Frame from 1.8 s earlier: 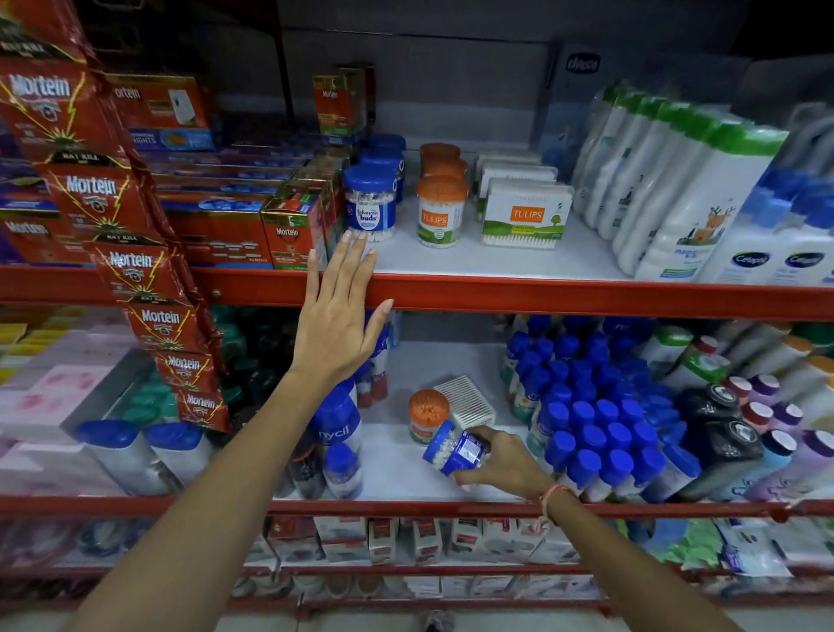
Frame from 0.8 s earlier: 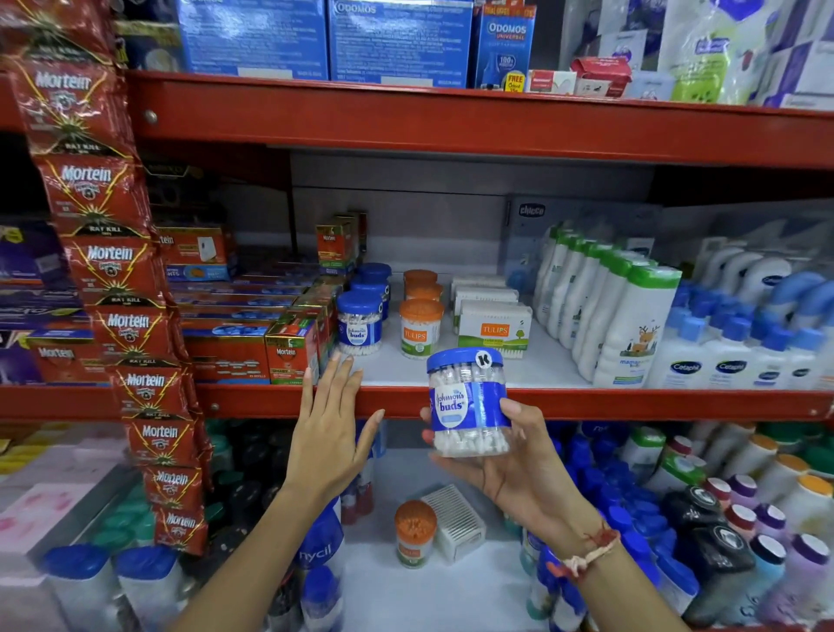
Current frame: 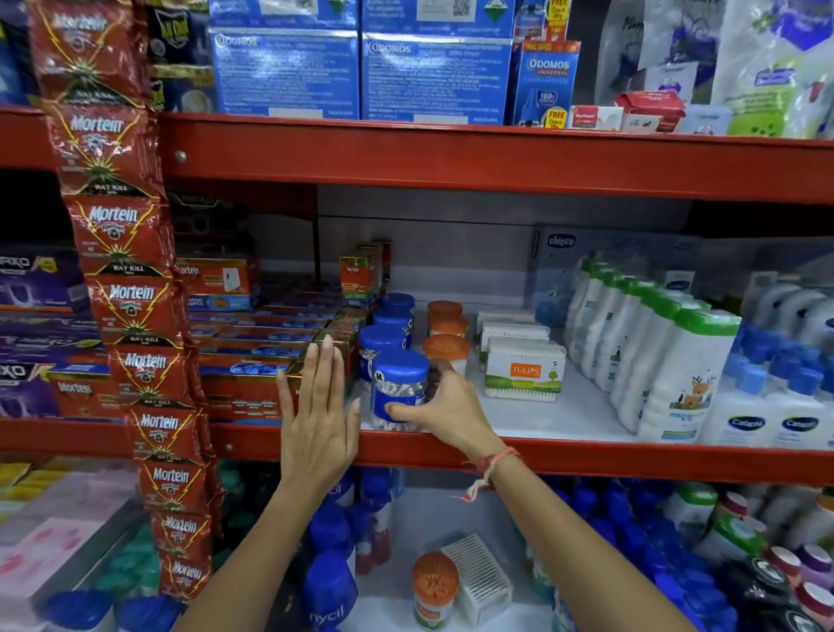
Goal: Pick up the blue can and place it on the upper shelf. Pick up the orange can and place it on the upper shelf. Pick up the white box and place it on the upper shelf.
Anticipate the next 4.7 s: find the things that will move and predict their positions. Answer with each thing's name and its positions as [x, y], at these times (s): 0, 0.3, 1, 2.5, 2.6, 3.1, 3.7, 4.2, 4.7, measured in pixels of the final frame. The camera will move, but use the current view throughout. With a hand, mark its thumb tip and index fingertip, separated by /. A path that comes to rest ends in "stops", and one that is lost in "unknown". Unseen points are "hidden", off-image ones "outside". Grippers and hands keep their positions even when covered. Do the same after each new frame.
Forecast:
orange-lidded Tulips can: [435, 589] [435, 589] [434, 588] [446, 522] [447, 517] [464, 422] [456, 395] stops
white Tulips cotton swab box: [477, 577] [477, 577] [477, 577] [477, 577] [477, 577] [477, 577] [477, 577] [473, 574] [468, 563]
right hand: [385, 411]/[413, 367] [393, 414]/[422, 359] [413, 606]/[441, 549] [449, 494]/[446, 472] [450, 487]/[447, 469] [455, 409]/[483, 375] [445, 398]/[484, 356] [475, 594]/[492, 554] [477, 563]/[480, 570]

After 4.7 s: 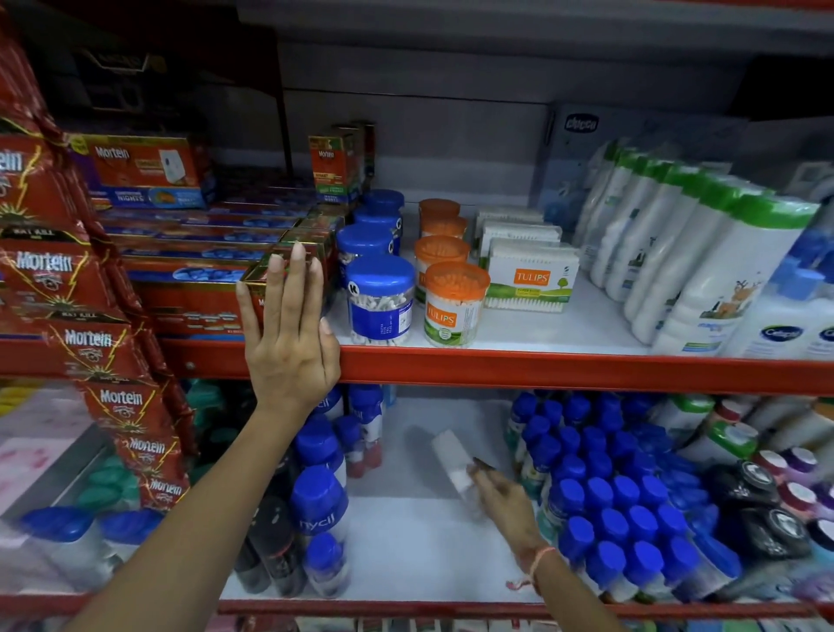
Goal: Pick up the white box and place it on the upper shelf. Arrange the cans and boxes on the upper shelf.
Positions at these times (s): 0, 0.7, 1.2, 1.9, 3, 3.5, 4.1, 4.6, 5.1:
blue-lidded cotton buds can: [380, 300] [380, 300] [380, 300] [380, 300] [360, 300] stops
white Tulips cotton swab box: [460, 469] [491, 461] [619, 303] [558, 302] [542, 318] stops
right hand: [469, 470]/[471, 474] [545, 469]/[486, 476] [599, 295]/[568, 294] [529, 281]/[558, 302] [345, 292]/[352, 246] [348, 294]/[347, 235] [403, 262]/[430, 228] [441, 301]/[433, 249] [429, 304]/[435, 265]

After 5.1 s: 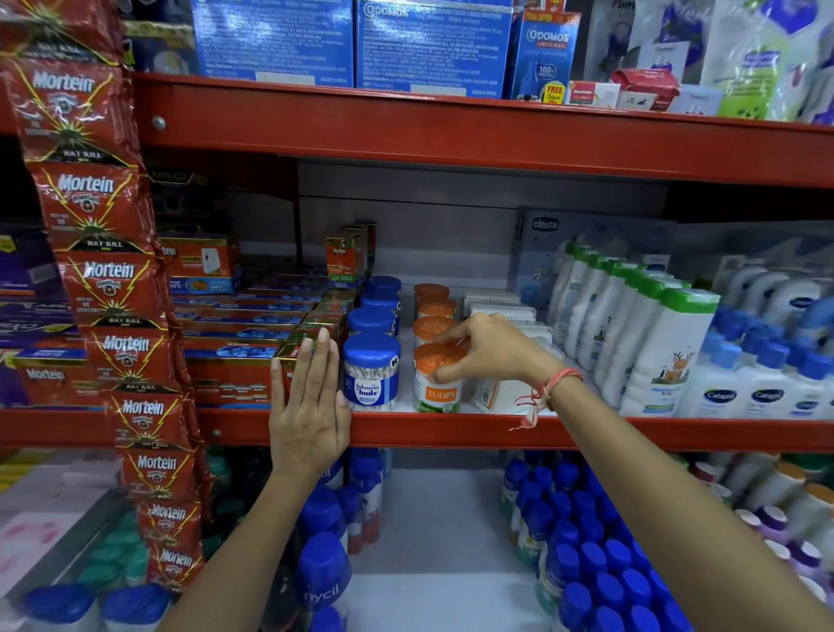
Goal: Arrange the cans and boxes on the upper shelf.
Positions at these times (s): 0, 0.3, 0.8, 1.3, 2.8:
white Tulips cotton swab box: [509, 391] [509, 391] [520, 381] [540, 388] [550, 386]
left hand: [335, 387]/[322, 339] [337, 388]/[323, 339] [386, 372]/[380, 322] [476, 333]/[475, 306] [509, 376]/[487, 360]
right hand: [429, 375]/[432, 341] [416, 379]/[431, 334] [496, 338]/[530, 329] [507, 344]/[525, 346] [566, 370]/[557, 351]

